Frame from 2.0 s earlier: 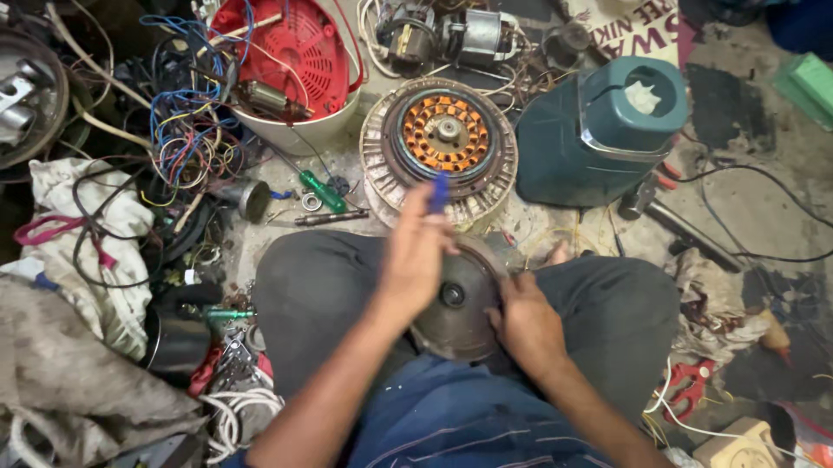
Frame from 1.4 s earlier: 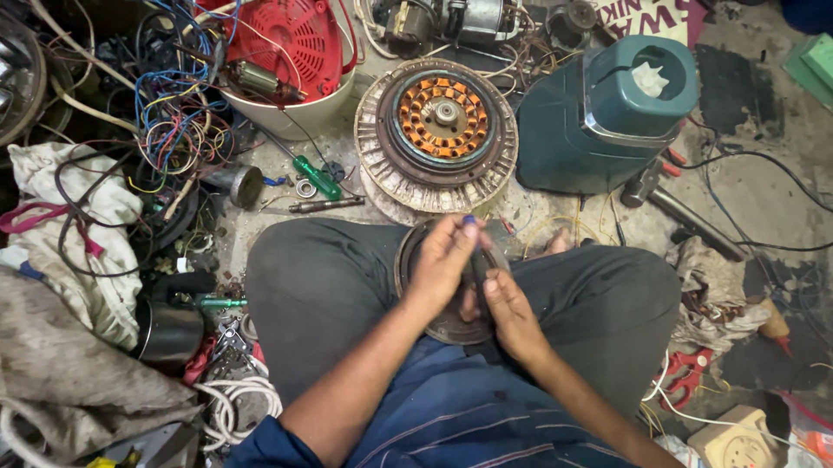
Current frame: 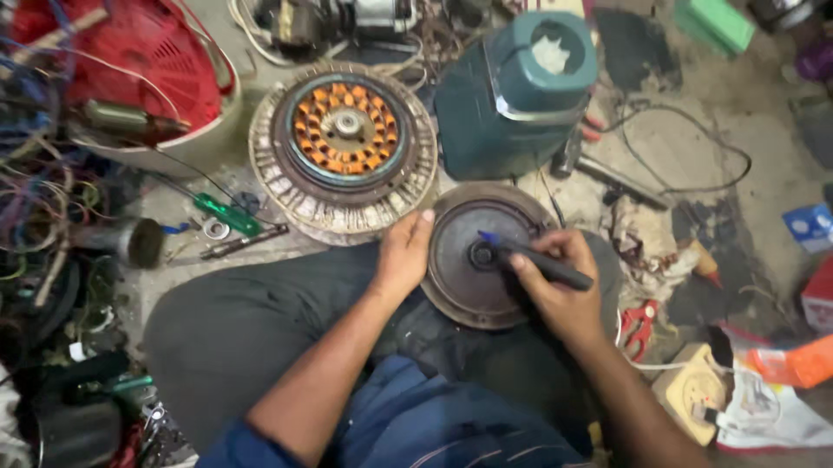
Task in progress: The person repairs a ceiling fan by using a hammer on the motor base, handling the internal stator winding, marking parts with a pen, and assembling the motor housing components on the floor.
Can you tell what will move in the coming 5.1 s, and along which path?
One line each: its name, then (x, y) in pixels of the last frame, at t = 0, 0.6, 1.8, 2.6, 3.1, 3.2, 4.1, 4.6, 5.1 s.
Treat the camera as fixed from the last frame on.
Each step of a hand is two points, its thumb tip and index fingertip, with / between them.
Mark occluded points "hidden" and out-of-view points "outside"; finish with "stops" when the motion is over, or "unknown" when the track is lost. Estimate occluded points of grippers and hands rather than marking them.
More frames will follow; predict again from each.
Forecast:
dark marker pen with blue tip: (536, 261) (502, 248) (503, 251) (515, 246) (529, 246) (525, 242) (529, 248) stops
right hand: (525, 257)/(536, 240) (486, 251)/(490, 227) (491, 250)/(495, 230) (497, 243)/(506, 224) (515, 239)/(524, 224) (511, 239)/(520, 221) (514, 239)/(522, 227) (514, 237)/(524, 223) (520, 235)/(531, 222)

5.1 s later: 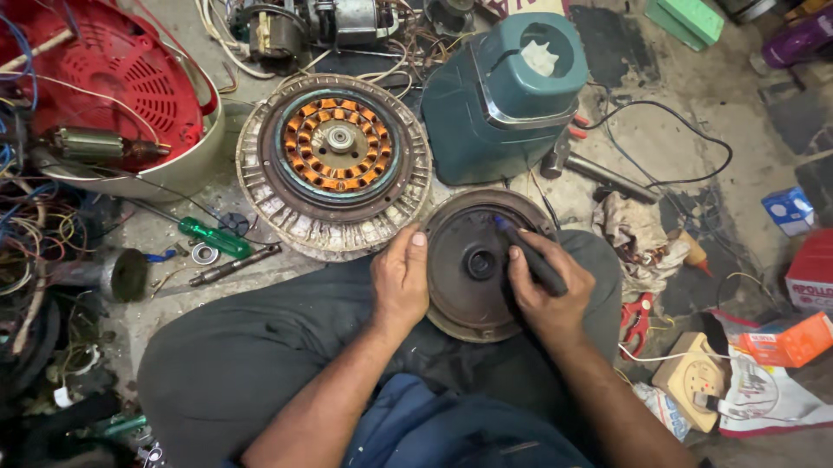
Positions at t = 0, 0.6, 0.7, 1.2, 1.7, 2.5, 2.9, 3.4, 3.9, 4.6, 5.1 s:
dark marker pen with blue tip: (532, 257) (533, 262) (532, 260) (523, 258) (541, 263) (551, 274) (554, 275) (533, 269) (531, 268) (544, 266) (546, 269)
right hand: (516, 247)/(527, 233) (516, 251)/(525, 238) (516, 251)/(525, 238) (508, 252)/(518, 235) (528, 254)/(534, 241) (539, 272)/(547, 261) (544, 272)/(549, 264) (519, 272)/(532, 254) (515, 272)/(527, 255) (529, 265)/(540, 250) (537, 263)/(545, 252)

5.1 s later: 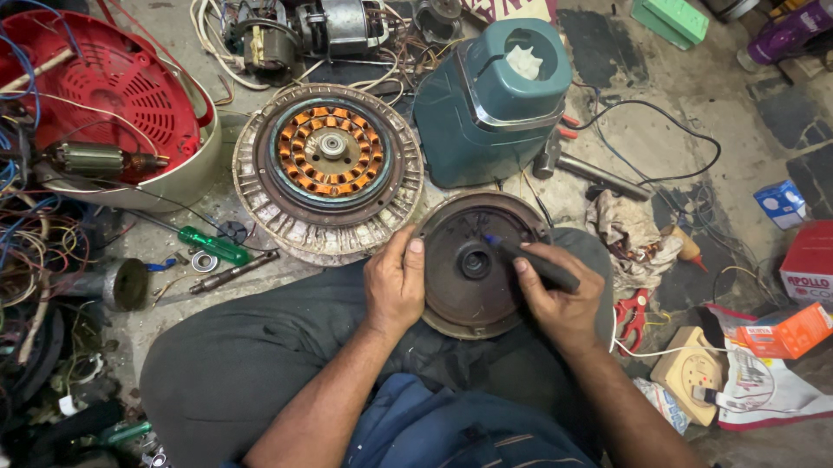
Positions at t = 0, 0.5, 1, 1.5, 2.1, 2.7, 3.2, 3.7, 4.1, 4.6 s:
dark marker pen with blue tip: (535, 264) (574, 261) (518, 266) (513, 273) (496, 268) (479, 275) (442, 294) (429, 287) (467, 228) (464, 208)
blue marker cap: hidden hidden (380, 282) (387, 291) (364, 266) (325, 273) (350, 266) (386, 283) (443, 232) (445, 233)
round fan cover, lavender and cream with dark inside: (478, 264) (408, 345) (402, 363) (402, 363) (402, 363) (402, 363) (402, 363) (402, 363) (402, 360) (436, 277)
left hand: (417, 241)/(415, 226) (358, 328)/(340, 318) (363, 276)/(375, 254) (363, 284)/(378, 282) (345, 264)/(359, 245) (341, 250)/(347, 240) (313, 228)/(351, 232) (397, 252)/(404, 248) (385, 428)/(380, 403) (402, 311)/(402, 283)
right hand: (526, 259)/(534, 247) (563, 261)/(568, 249) (519, 267)/(514, 248) (506, 279)/(514, 255) (494, 282)/(500, 258) (481, 285)/(494, 277) (450, 301)/(447, 278) (447, 287)/(442, 277) (484, 230)/(479, 203) (524, 238)/(492, 217)

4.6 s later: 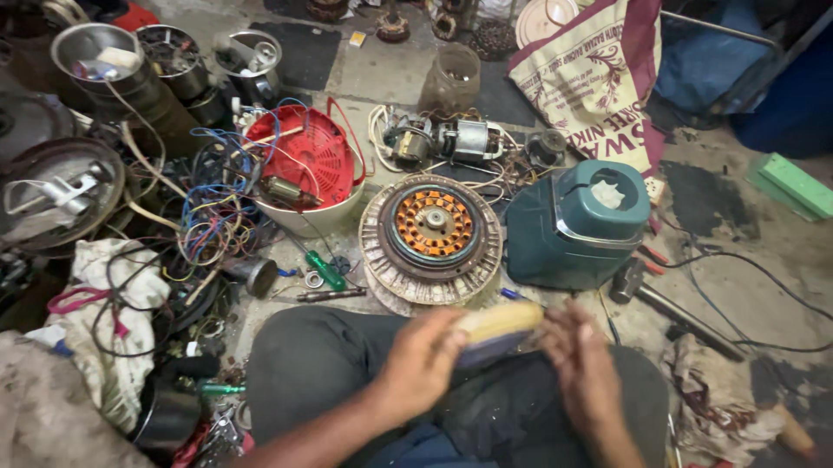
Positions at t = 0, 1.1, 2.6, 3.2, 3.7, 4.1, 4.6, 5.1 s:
round fan cover, lavender and cream with dark inside: (495, 333) (440, 210) (439, 217) (436, 218) (436, 214) (390, 223) hidden hidden
left hand: (461, 344)/(466, 324) (386, 208)/(383, 217) (389, 204)/(385, 193) (399, 201)/(383, 189) (387, 188)/(386, 175) (389, 171)/(414, 163) (386, 191)/(404, 189) (395, 198)/(404, 189)
right hand: (580, 326)/(555, 304) (479, 190)/(486, 176) (464, 203)/(478, 188) (483, 195)/(469, 209) (492, 188)/(476, 195) (513, 194)/(479, 199) (503, 215)/(481, 212) (501, 206)/(482, 208)

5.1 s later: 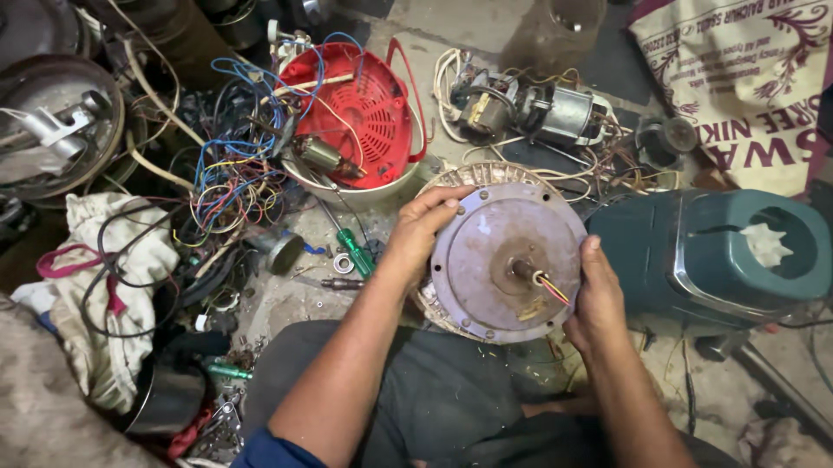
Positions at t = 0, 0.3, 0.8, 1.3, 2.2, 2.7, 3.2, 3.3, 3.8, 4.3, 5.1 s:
lavender fan motor housing with copper stator: (509, 263) (510, 262) (512, 251) (524, 243) (521, 241) (523, 260) (515, 241) stops
left hand: (456, 204)/(469, 192) (461, 196)/(472, 188) (457, 186)/(464, 185) (349, 218)/(351, 211) (387, 287)/(389, 275) (508, 261)/(473, 206) (532, 244)/(525, 174) (529, 248)/(532, 179) (538, 249)/(531, 175) stops
right hand: (596, 240)/(565, 230) (591, 245)/(565, 231) (585, 229)/(562, 221) (595, 226)/(573, 217) (545, 323)/(550, 301) (599, 258)/(599, 255) (621, 251)/(609, 250) (623, 251)/(616, 247) (581, 254)/(579, 240) stops

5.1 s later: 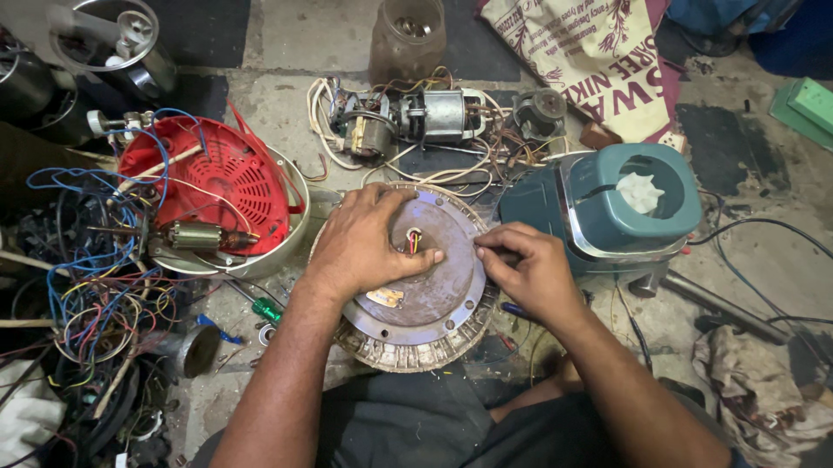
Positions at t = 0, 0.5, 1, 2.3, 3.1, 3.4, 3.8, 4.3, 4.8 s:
left hand: (437, 263)/(409, 192) (437, 264)/(409, 193) (438, 265)/(409, 193) (329, 252)/(333, 242) stops

